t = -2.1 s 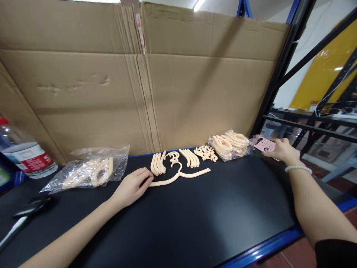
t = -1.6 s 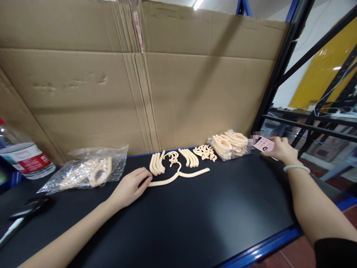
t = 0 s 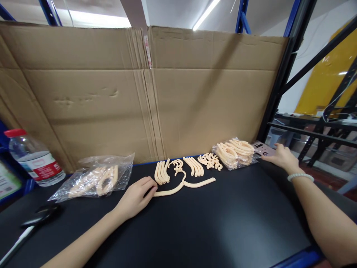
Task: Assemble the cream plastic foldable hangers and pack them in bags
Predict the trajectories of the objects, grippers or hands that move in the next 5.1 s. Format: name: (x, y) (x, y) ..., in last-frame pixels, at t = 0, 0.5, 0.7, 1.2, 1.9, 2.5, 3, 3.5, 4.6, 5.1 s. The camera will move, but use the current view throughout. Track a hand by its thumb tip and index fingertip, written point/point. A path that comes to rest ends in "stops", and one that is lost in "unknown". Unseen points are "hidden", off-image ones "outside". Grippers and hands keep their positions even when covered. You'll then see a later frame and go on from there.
smartphone with pink case: (264, 150) (263, 160) stops
cream plastic hanger hook: hidden hidden hidden (173, 166) (179, 159) (187, 177) (185, 185) (189, 184) (188, 177) (189, 178)
cream plastic hanger arm: (156, 173) (156, 173) (156, 173) (156, 173) (154, 171) (151, 171) (165, 187) (172, 182) (165, 195) (166, 194)
left hand: (156, 186)/(156, 191) (154, 183)/(157, 186) (152, 181)/(157, 182) (152, 185)/(159, 182) (153, 185)/(158, 186) (152, 182)/(156, 184) (163, 187)/(168, 188) (171, 194)/(169, 177) (172, 197)/(172, 195) (174, 198)/(173, 196)
right hand: (261, 154)/(274, 145) (259, 151)/(265, 147) (266, 138)/(265, 133) (175, 174)/(172, 171) (184, 155)/(182, 157) (187, 178)/(186, 174) (188, 184)/(184, 182) (186, 189)/(194, 186) (184, 191)/(185, 194) (182, 193)/(187, 194)

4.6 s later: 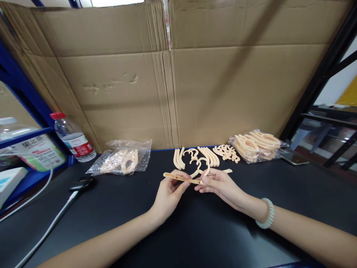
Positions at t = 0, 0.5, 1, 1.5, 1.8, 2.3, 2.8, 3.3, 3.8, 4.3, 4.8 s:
cream plastic hanger hook: (206, 165) (207, 165) (209, 167) (204, 166) (192, 168) (195, 167) (196, 166) (194, 165) (194, 165) (193, 166) (189, 173)
cream plastic hanger arm: (182, 179) (183, 178) (182, 176) (180, 176) (178, 174) (177, 174) (176, 172) (176, 172) (176, 173) (176, 173) (175, 176)
cream plastic hanger arm: (205, 155) (205, 155) (205, 155) (205, 155) (205, 155) (202, 152) (208, 153) (201, 150) (198, 156) (206, 151) (205, 166)
left hand: (190, 181)/(189, 180) (191, 182)/(190, 181) (191, 182)/(188, 179) (194, 182)/(188, 176) (196, 185)/(191, 182) (196, 184)/(194, 183) (195, 182)/(192, 181) (194, 182)/(191, 180) (194, 183)/(191, 181) (194, 183)/(191, 180) (196, 188)/(190, 183)
right hand: (202, 177)/(202, 180) (201, 178)/(204, 180) (201, 179)/(204, 181) (198, 183)/(199, 184) (202, 174)/(199, 171) (207, 163)/(202, 164) (214, 149)/(208, 151) (212, 154)/(212, 153) (211, 157)/(215, 155) (209, 165)/(207, 161) (200, 182)/(198, 179)

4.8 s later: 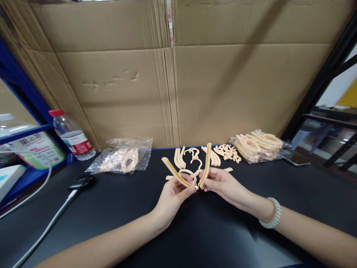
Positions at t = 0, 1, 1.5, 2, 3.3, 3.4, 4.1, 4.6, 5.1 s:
cream plastic hanger hook: (191, 173) (192, 173) (195, 167) (195, 157) (197, 163) stops
cream plastic hanger arm: (176, 175) (179, 175) (178, 172) (175, 173) (184, 178) stops
cream plastic hanger arm: (208, 166) (206, 173) (208, 169) (216, 174) (218, 176) stops
left hand: (198, 188)/(191, 183) (199, 190)/(190, 186) (198, 188)/(191, 184) (174, 174)/(173, 170) (177, 182)/(179, 184) (177, 182)/(179, 183) (173, 181)/(174, 181) (168, 169)/(170, 169) (168, 167)/(175, 163)
right hand: (202, 182)/(200, 178) (200, 190)/(198, 186) (198, 188)/(201, 184) (223, 175)/(224, 170) (229, 178)/(226, 177) (230, 178)/(227, 177) (234, 177)/(228, 175) (235, 171)/(229, 170) (231, 160)/(230, 163)

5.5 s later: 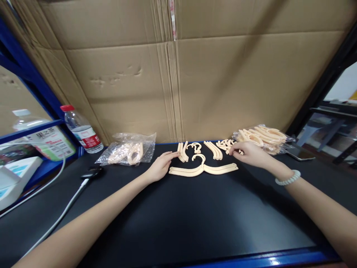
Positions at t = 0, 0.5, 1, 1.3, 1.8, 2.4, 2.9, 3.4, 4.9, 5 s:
cream plastic hanger hook: hidden hidden (192, 146) (193, 146) (202, 135) (206, 157) (210, 165) (208, 158) stops
cream plastic hanger arm: (179, 151) (178, 151) (173, 152) (170, 152) (172, 151) (187, 155) (178, 167) (180, 171) (183, 173) (183, 173)
left hand: (169, 160)/(180, 155) (166, 164)/(182, 156) (169, 161)/(178, 160) (172, 160)/(176, 162) (172, 152)/(174, 152) (192, 166)/(188, 156) (192, 171)/(188, 169) (195, 174)/(190, 174) (198, 179)/(196, 181) (198, 179)/(196, 181)
right hand: (235, 153)/(230, 156) (212, 152)/(206, 152) (198, 152)/(193, 152) (196, 152)/(192, 153) (207, 137)/(203, 137) (208, 155)/(204, 154) (205, 170)/(205, 168) (203, 171)/(201, 174) stops

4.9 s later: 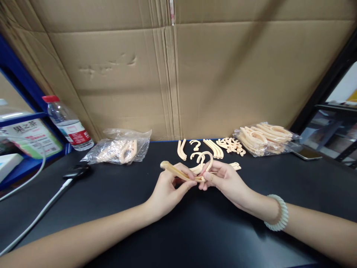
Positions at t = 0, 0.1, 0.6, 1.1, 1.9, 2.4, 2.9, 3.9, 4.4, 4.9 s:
cream plastic hanger hook: (209, 158) (209, 158) (207, 159) (199, 158) (194, 159) (189, 167) (187, 172) (190, 157) (204, 140) (204, 155)
cream plastic hanger arm: (178, 173) (179, 173) (178, 170) (175, 170) (172, 168) (171, 172) (172, 175) (174, 166) (175, 158) (184, 171)
cream plastic hanger arm: (211, 147) (211, 147) (211, 147) (210, 145) (207, 145) (213, 150) (209, 161) (216, 161) (223, 161) (223, 169)
left hand: (197, 180)/(195, 182) (197, 180)/(195, 182) (198, 181)/(188, 171) (200, 182)/(195, 176) (200, 180)/(194, 176) (200, 182)/(195, 179) (202, 187)/(198, 185) (198, 177)/(190, 176) (180, 160)/(175, 157) (179, 179)/(177, 178)
right hand: (201, 173)/(203, 176) (201, 173)/(202, 176) (200, 176)/(196, 176) (214, 154)/(209, 154) (221, 143)/(216, 145) (207, 170)/(205, 160) (201, 178)/(198, 174) (199, 180)/(201, 174) (223, 166)/(225, 161) (228, 173)/(230, 170)

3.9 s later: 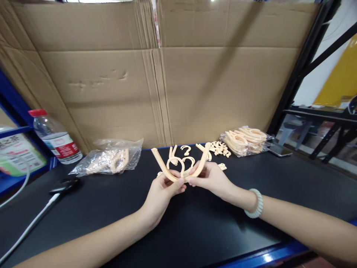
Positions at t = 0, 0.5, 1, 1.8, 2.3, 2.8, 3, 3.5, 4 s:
cream plastic hanger hook: (180, 162) (191, 146) (193, 159) stops
cream plastic hanger arm: (165, 170) (166, 163) (174, 175) (175, 172) stops
cream plastic hanger arm: (202, 163) (208, 163) (210, 170) (209, 168) stops
left hand: (187, 179)/(180, 179) (170, 165)/(166, 163) (170, 183)/(169, 183) (169, 181)/(170, 183) (170, 178)/(169, 181) (170, 178)/(173, 178) (170, 178)/(173, 178) (168, 178)/(172, 179) (166, 175)/(171, 173)
right hand: (187, 182)/(190, 176) (209, 167)/(210, 163) (214, 174)/(216, 171) (214, 176)/(217, 174) (214, 171)/(213, 169) (215, 171)/(212, 169) (215, 171)/(212, 169) (215, 171)/(212, 168) (212, 164)/(211, 164)

